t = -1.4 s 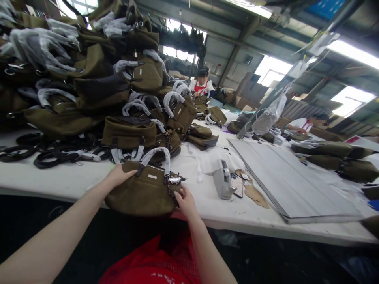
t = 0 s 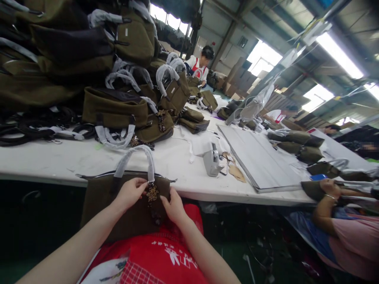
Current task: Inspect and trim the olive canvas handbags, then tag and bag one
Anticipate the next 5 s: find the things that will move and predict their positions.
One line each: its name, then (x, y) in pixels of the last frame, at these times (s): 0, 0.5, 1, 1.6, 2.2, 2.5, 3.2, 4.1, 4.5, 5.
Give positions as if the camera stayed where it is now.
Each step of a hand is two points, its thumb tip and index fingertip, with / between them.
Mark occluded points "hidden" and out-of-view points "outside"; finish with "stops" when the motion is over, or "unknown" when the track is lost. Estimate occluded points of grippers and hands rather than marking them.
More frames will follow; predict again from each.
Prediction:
olive canvas handbag with charm: (124, 207) (123, 195) (125, 199) (123, 199) (120, 200) (120, 203) (121, 201) (120, 200) stops
left hand: (148, 183)/(147, 184) (155, 190)/(147, 189) (145, 190)/(136, 180) (159, 190)/(160, 193) (150, 189)/(148, 189) (153, 189)/(149, 193) (149, 193)/(148, 191) (145, 189)/(147, 188) (144, 190)/(146, 189) (141, 187)/(145, 191)
right hand: (162, 198)/(163, 191) (196, 168)/(200, 165) (201, 172)/(200, 175) (171, 204)/(167, 193) (159, 189)/(153, 187) (157, 191)/(152, 193) (159, 189)/(154, 190) (152, 190)/(149, 195) (151, 189)/(149, 195) (149, 191)/(144, 193)

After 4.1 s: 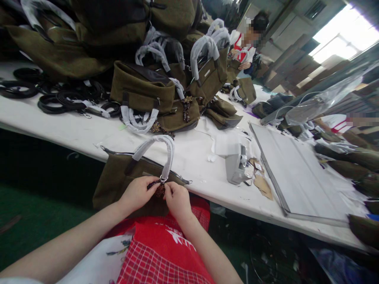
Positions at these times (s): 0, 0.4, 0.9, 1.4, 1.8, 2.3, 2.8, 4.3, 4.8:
left hand: (160, 184)/(162, 181) (159, 185)/(161, 182) (157, 180)/(159, 184) (160, 178)/(160, 182) (159, 178)/(158, 181) (157, 177)/(156, 179) (165, 176)/(165, 176) (163, 159)/(161, 162) (175, 165)/(169, 171)
right hand: (167, 185)/(163, 190) (166, 185)/(163, 189) (163, 186)/(158, 187) (164, 182)/(161, 190) (163, 183)/(161, 192) (167, 179)/(166, 188) (176, 177)/(175, 170) (172, 177)/(173, 178) (185, 175)/(181, 175)

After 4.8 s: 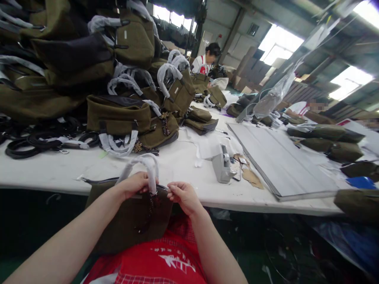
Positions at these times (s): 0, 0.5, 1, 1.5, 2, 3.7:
olive canvas handbag with charm: (129, 215) (128, 217) (128, 217) (126, 216) (125, 213) (122, 213)
left hand: (159, 180)/(156, 187) (164, 200)/(159, 204) (162, 200)/(160, 206) (160, 203)/(158, 208) (163, 192)/(158, 196) (163, 187)/(161, 195)
right hand: (169, 187)/(167, 188) (163, 202)/(162, 208) (163, 203)/(163, 212) (161, 206)/(164, 215) (160, 190)/(162, 207) (163, 182)/(161, 197)

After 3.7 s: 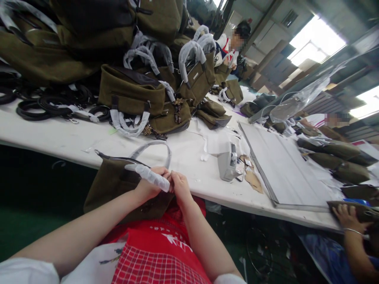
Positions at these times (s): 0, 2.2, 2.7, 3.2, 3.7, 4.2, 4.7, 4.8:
olive canvas handbag with charm: (129, 191) hidden (133, 200) (125, 210) (116, 220) (122, 212) stops
white tissue wrapping sheet: (220, 143) (223, 139) (213, 166) (164, 218) (153, 207) (145, 200) (137, 207) (136, 210)
right hand: (171, 169)/(168, 183) (226, 147)/(221, 150) (232, 177)/(225, 169) (179, 211)/(174, 212) (176, 202)/(170, 204) (161, 186)/(155, 184) (154, 185)/(148, 182) (151, 184)/(147, 182)

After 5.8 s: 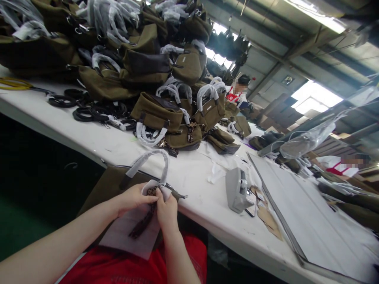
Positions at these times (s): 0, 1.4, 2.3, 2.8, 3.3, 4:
left hand: (159, 197)/(161, 189) (159, 202)/(159, 196) (156, 188)/(153, 195) (175, 195)/(160, 192) (160, 188)/(159, 198) unknown
right hand: (159, 189)/(156, 189) (158, 190)/(157, 185) (157, 189)/(157, 198) (161, 185)/(157, 198) (165, 186)/(157, 195) (164, 186)/(159, 199)

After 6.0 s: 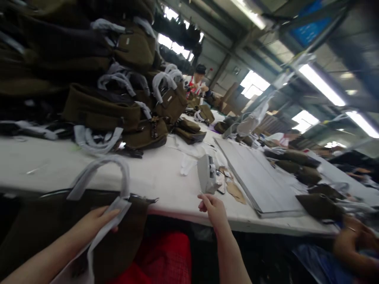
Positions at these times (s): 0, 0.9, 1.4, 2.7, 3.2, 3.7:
olive canvas handbag with charm: hidden (59, 245) (74, 225) (74, 229) (72, 238) (69, 249)
white tissue wrapping sheet: hidden (78, 262) (92, 227) (110, 221) (91, 235) (63, 255)
right hand: (200, 193)/(197, 199) (119, 205)/(124, 224) (123, 209)/(121, 223) (105, 218)/(99, 243) unknown

